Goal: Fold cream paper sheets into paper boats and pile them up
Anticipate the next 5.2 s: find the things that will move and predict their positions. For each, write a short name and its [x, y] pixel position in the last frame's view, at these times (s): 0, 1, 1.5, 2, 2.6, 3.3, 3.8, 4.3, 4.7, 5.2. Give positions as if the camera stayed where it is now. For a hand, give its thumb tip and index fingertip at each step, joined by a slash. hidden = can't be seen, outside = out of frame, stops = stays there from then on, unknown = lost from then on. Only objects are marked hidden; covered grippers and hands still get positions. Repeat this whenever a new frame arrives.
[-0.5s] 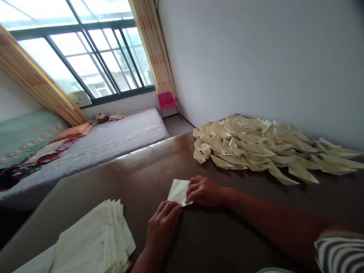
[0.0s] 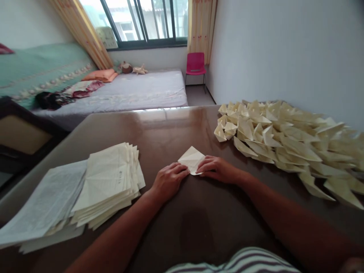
folded cream paper sheet: [192, 161] [191, 159] [191, 160] [190, 158] [188, 165] [186, 165] [184, 165] [186, 166] [189, 164] [190, 163]
left hand: [185, 175]/[191, 173] [186, 178]/[195, 171] [186, 179]/[196, 171] [182, 171]/[186, 164] [186, 177]/[189, 177] [190, 180]/[190, 177] unknown
right hand: [201, 177]/[197, 177] [199, 163]/[202, 166] [198, 166]/[197, 163] [197, 167]/[194, 168] [202, 166]/[197, 170] [199, 164]/[196, 167] [196, 162]/[194, 167] [197, 166]/[194, 170] [200, 178]/[197, 172] [194, 172]/[198, 173]

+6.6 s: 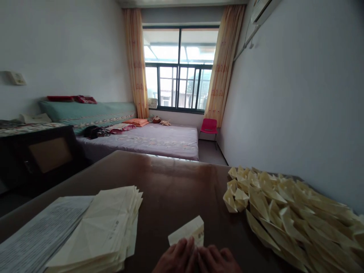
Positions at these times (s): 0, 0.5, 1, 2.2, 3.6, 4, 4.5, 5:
folded cream paper sheet: [189, 233] [192, 234] [188, 230] [203, 241] [194, 241] [193, 242] [192, 244] [195, 241]

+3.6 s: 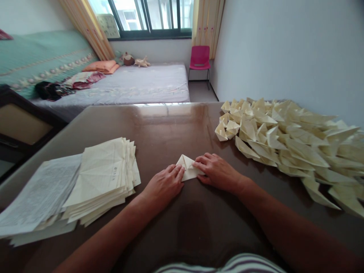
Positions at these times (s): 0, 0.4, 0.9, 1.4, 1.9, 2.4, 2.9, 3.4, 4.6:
left hand: [182, 181]/[185, 170] [173, 178]/[181, 169] [171, 181]/[183, 169] [172, 186]/[184, 168] [183, 180]/[187, 162] [181, 173]/[187, 166] [185, 177]/[187, 173] [179, 166]/[181, 164] [181, 178]/[188, 170]
right hand: [197, 176]/[192, 167] [197, 178]/[189, 167] [197, 172]/[189, 163] [200, 162]/[192, 159] [201, 160]/[195, 155] [200, 165]/[191, 161] [195, 174]/[190, 167] [195, 161]/[196, 163] [206, 178]/[198, 165]

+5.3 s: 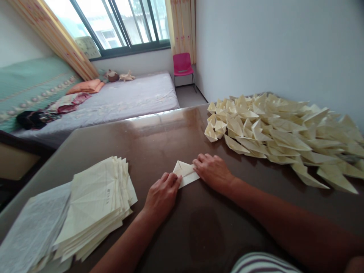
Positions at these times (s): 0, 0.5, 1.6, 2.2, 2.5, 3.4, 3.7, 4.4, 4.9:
folded cream paper sheet: [185, 173] [185, 173] [188, 187] [179, 177] [177, 170] [180, 175] [180, 176] [181, 174] [181, 173]
left hand: [176, 186]/[182, 178] [178, 185]/[181, 179] [181, 185]/[182, 183] [183, 186]/[179, 173] [168, 171]/[164, 169] [170, 176]/[170, 170] [167, 177]/[169, 169] [171, 190]/[177, 182] [176, 188]/[177, 182]
right hand: [197, 170]/[197, 168] [191, 171]/[194, 166] [189, 181]/[189, 172] [187, 172]/[181, 159] [198, 152]/[194, 147] [196, 173]/[194, 172] [196, 174]/[192, 171] [194, 184]/[194, 172] [195, 176]/[192, 174]

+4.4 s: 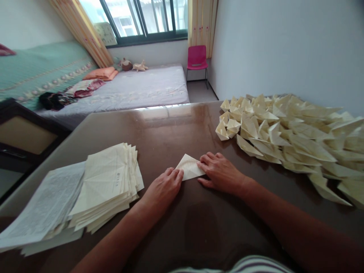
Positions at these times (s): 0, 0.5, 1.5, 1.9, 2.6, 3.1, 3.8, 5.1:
left hand: [176, 182]/[183, 175] [182, 180]/[183, 175] [176, 168]/[181, 165] [178, 173]/[188, 168] [179, 178]/[185, 169] [178, 176]/[182, 172] [183, 170]/[181, 153] [186, 171]/[189, 160]
right hand: [200, 179]/[201, 168] [202, 172]/[199, 169] [198, 160]/[198, 160] [198, 162]/[197, 160] [205, 171]/[199, 164] [202, 166]/[203, 166] [197, 166]/[197, 163] [199, 168]/[198, 170]

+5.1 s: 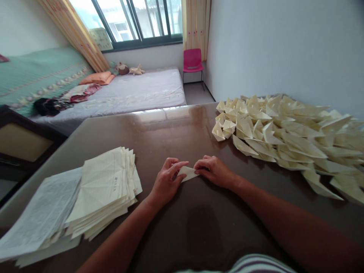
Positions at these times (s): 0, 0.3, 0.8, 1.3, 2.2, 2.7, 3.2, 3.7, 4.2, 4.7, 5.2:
folded cream paper sheet: [187, 173] [189, 158] [188, 160] [188, 161] [188, 164] [186, 164] [188, 171] [189, 174] [191, 176] [195, 177] [198, 176]
left hand: [183, 173]/[187, 162] [176, 165]/[173, 155] [173, 162]/[174, 162] [177, 165]/[177, 169] [177, 164]/[169, 176] [182, 170]/[180, 156] [187, 175]/[188, 165] [187, 180]/[189, 165] [182, 178]/[185, 174] [190, 182]/[193, 178] [193, 186]/[198, 181]
right hand: [197, 170]/[196, 171] [200, 161]/[202, 163] [199, 163]/[200, 165] [198, 161]/[200, 165] [196, 163]/[204, 172] [194, 167]/[198, 176] [190, 179]/[184, 163] [191, 176]/[186, 163] [195, 173]/[191, 165] [201, 177]/[197, 175] [208, 172]/[203, 172]

